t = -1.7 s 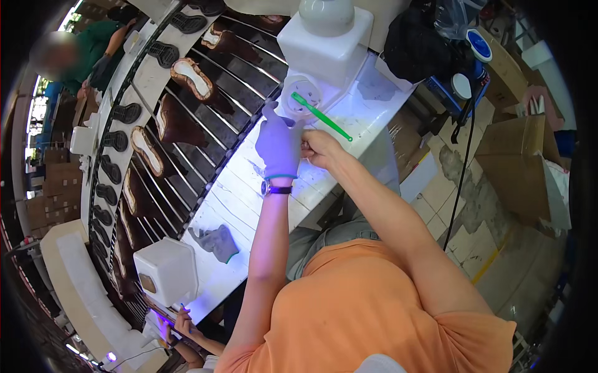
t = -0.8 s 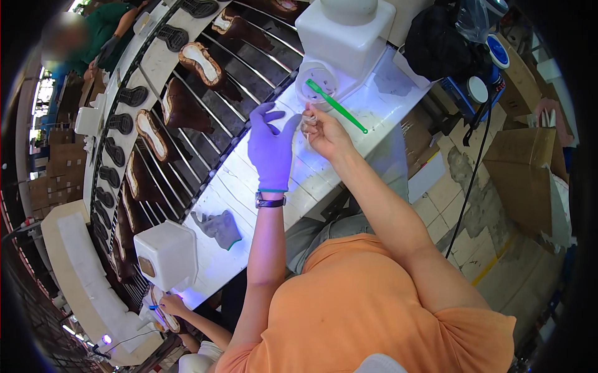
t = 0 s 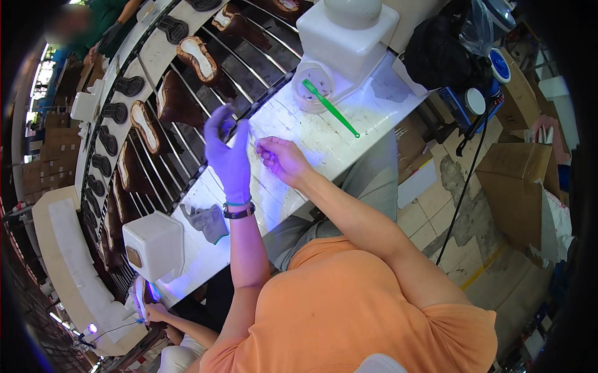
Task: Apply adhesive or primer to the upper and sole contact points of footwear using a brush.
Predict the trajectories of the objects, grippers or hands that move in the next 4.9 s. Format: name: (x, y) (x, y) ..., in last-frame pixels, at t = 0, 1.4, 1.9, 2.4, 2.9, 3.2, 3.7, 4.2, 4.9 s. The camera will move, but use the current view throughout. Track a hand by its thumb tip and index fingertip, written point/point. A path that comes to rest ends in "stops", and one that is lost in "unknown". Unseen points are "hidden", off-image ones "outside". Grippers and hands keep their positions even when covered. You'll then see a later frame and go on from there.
grey work glove: (229, 159) (204, 204) (209, 236) (188, 262) (189, 254) (211, 253) (194, 262) (272, 224) (165, 168)
left hand: (245, 123)/(225, 109) (192, 168)/(216, 134) (202, 191)/(234, 155) (179, 226)/(218, 173) (196, 196)/(219, 176) (258, 207)/(241, 221) (198, 203)/(208, 214) (269, 198)/(262, 154) (236, 195)/(174, 178)
right hand: (263, 138)/(258, 142) (219, 168)/(213, 152) (206, 188)/(211, 186) (188, 221)/(188, 220) (196, 204)/(193, 203) (203, 195)/(196, 196) (227, 161)/(218, 137) (274, 64)/(267, 80) (186, 104)/(181, 114)

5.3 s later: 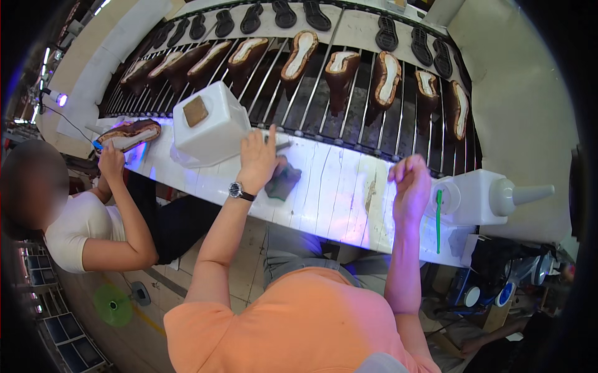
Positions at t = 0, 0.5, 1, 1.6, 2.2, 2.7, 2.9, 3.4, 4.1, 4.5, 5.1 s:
green toothbrush: (438, 221) (438, 221) (438, 221) (438, 221) (438, 221) (440, 217) (443, 219) (444, 216) (401, 232) (394, 238) (406, 223)
brown leather boot: (299, 58) (303, 43) (283, 34) (388, 151) (361, 203) (341, 195) (340, 210) (343, 211) (363, 229) (367, 231) (368, 232)
left hand: (280, 156)/(275, 126) (311, 61)/(294, 38) (299, 51)/(261, 28) (391, 180)/(384, 88) (333, 178)/(344, 140) (362, 214)/(359, 184) (361, 226)/(357, 189) (366, 226)/(361, 190) (372, 225)/(367, 200) (375, 238)/(361, 221) (370, 235)/(367, 225)
right hand: (412, 160)/(404, 169) (363, 226)/(362, 220) (368, 220)/(369, 222) (403, 196)/(358, 177) (402, 237)/(412, 187) (435, 225)/(441, 221) (442, 225)/(446, 222) (446, 223)/(447, 225) (406, 238)/(406, 230) (392, 247)/(397, 239) (410, 225)/(410, 224)

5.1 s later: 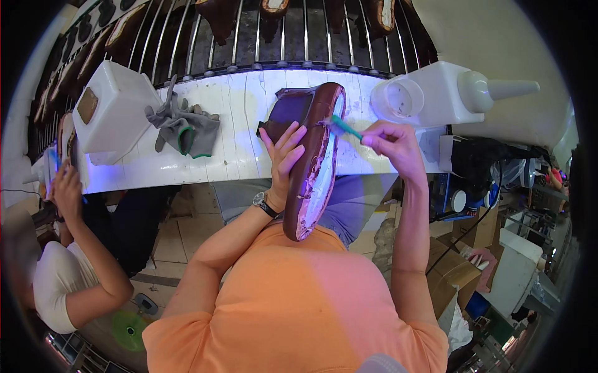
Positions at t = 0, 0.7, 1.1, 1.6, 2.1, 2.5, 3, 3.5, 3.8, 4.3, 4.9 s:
green toothbrush: (356, 133) (351, 161) (356, 154) (362, 149) (358, 126) (351, 192) (375, 130) (400, 67) (423, 88) (402, 113) (359, 141)
brown leather boot: (310, 157) (312, 158) (313, 157) (312, 152) (312, 157) (311, 155) (325, 125) (336, 103) (296, 71) (291, 163) (303, 172)
left hand: (314, 160)/(302, 149) (318, 157)/(308, 142) (323, 159)/(307, 132) (324, 153)/(316, 120) (318, 158)/(307, 128) (324, 162)/(323, 114) (311, 172)/(340, 126) (312, 137)/(344, 106) (277, 89)/(283, 63) (266, 124)/(298, 128) (274, 128)/(301, 133)
right hand: (363, 135)/(362, 135) (357, 170)/(355, 161) (361, 166)/(360, 159) (365, 167)/(366, 159) (362, 142)/(362, 139) (358, 195)/(360, 184) (396, 140)/(400, 123) (416, 87)/(418, 77) (427, 110)/(428, 102) (406, 121)/(409, 124) (373, 144)/(367, 141)

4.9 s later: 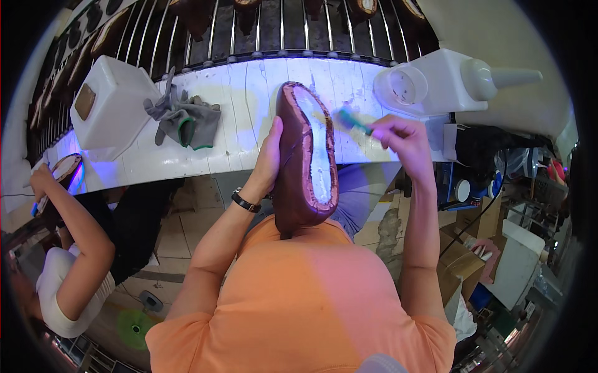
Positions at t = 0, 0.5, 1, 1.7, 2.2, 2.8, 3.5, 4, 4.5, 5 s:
green toothbrush: (363, 128) (329, 118) (313, 84) (350, 183) (355, 184) (366, 184) (381, 173) (353, 131) (373, 112) (336, 86)
brown leather boot: (306, 160) (308, 157) (309, 159) (309, 161) (310, 162) (317, 175) (325, 196) (319, 165) (262, 106) (233, 83)
left hand: (275, 117)/(302, 121) (278, 118)/(303, 120) (286, 122)/(305, 122) (285, 121)/(302, 121) (286, 118)/(309, 118) (320, 107)/(346, 122) (369, 181)/(372, 175) (322, 104)/(347, 114) (294, 167)/(261, 111) (238, 119)/(211, 75)
right hand: (376, 131)/(370, 128) (337, 123)/(341, 119) (321, 87)/(325, 86) (358, 183)/(355, 179) (365, 186)/(363, 176) (379, 186)/(370, 171) (390, 172)/(380, 159) (374, 134)/(370, 118) (377, 120)/(376, 116) (344, 95)/(343, 81)

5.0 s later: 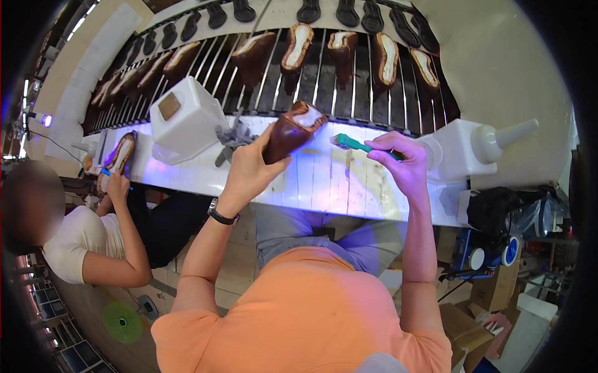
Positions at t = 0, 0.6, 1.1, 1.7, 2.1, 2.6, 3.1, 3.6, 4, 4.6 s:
green toothbrush: (364, 147) (332, 118) (364, 116) (414, 161) (410, 156) (413, 164) (428, 176) (427, 166) (426, 177) (361, 208)
brown leather boot: (293, 132) (286, 128) (254, 105) (208, 52) stops
brown leather boot: (296, 49) (296, 49) (296, 49) (296, 49) (296, 49) (287, 48) (331, 140) (328, 153) (292, 150) (336, 189)
left hand: (290, 161)/(277, 123) (286, 153)/(277, 117) (233, 111)/(238, 105) (208, 59)/(198, 55) (194, 47)/(170, 56) (292, 69)/(266, 45) (334, 183)/(338, 146) (340, 128)/(334, 134) (322, 165)/(303, 135) (324, 184)/(322, 163)
right hand: (369, 155)/(370, 145) (339, 125)/(338, 115) (368, 125)/(368, 120) (412, 171)/(409, 170) (409, 161)/(406, 160) (412, 174)/(411, 171) (429, 186)/(434, 182) (431, 174)/(435, 175) (427, 178)/(424, 179) (364, 211)/(366, 201)

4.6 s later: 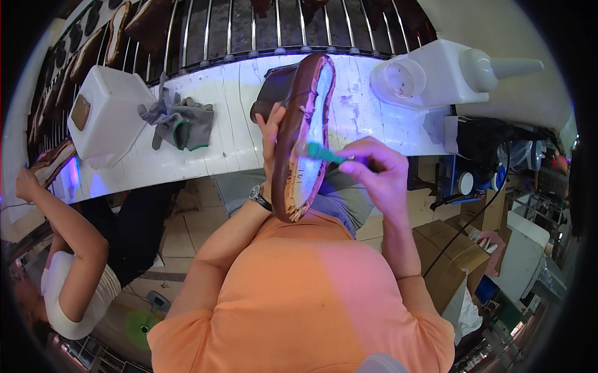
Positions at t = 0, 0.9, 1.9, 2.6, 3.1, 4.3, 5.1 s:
green toothbrush: (338, 159) (346, 95) (346, 183) (361, 57) (357, 87) (401, 94) (315, 95)
brown leather boot: (301, 136) (307, 136) (303, 159) (321, 89) (316, 69) (293, 137) (302, 140)
left hand: (284, 136)/(276, 109) (318, 148)/(297, 128) (320, 178)/(308, 109) (293, 131)/(334, 90) (284, 100)/(319, 66) (307, 198)/(262, 126) (324, 207)/(271, 136)
right hand: (343, 163)/(342, 149) (358, 103)/(358, 103) (349, 189)/(354, 173) (383, 70)/(386, 53) (388, 80)/(383, 67) (398, 97)/(395, 92) (326, 100)/(328, 95)

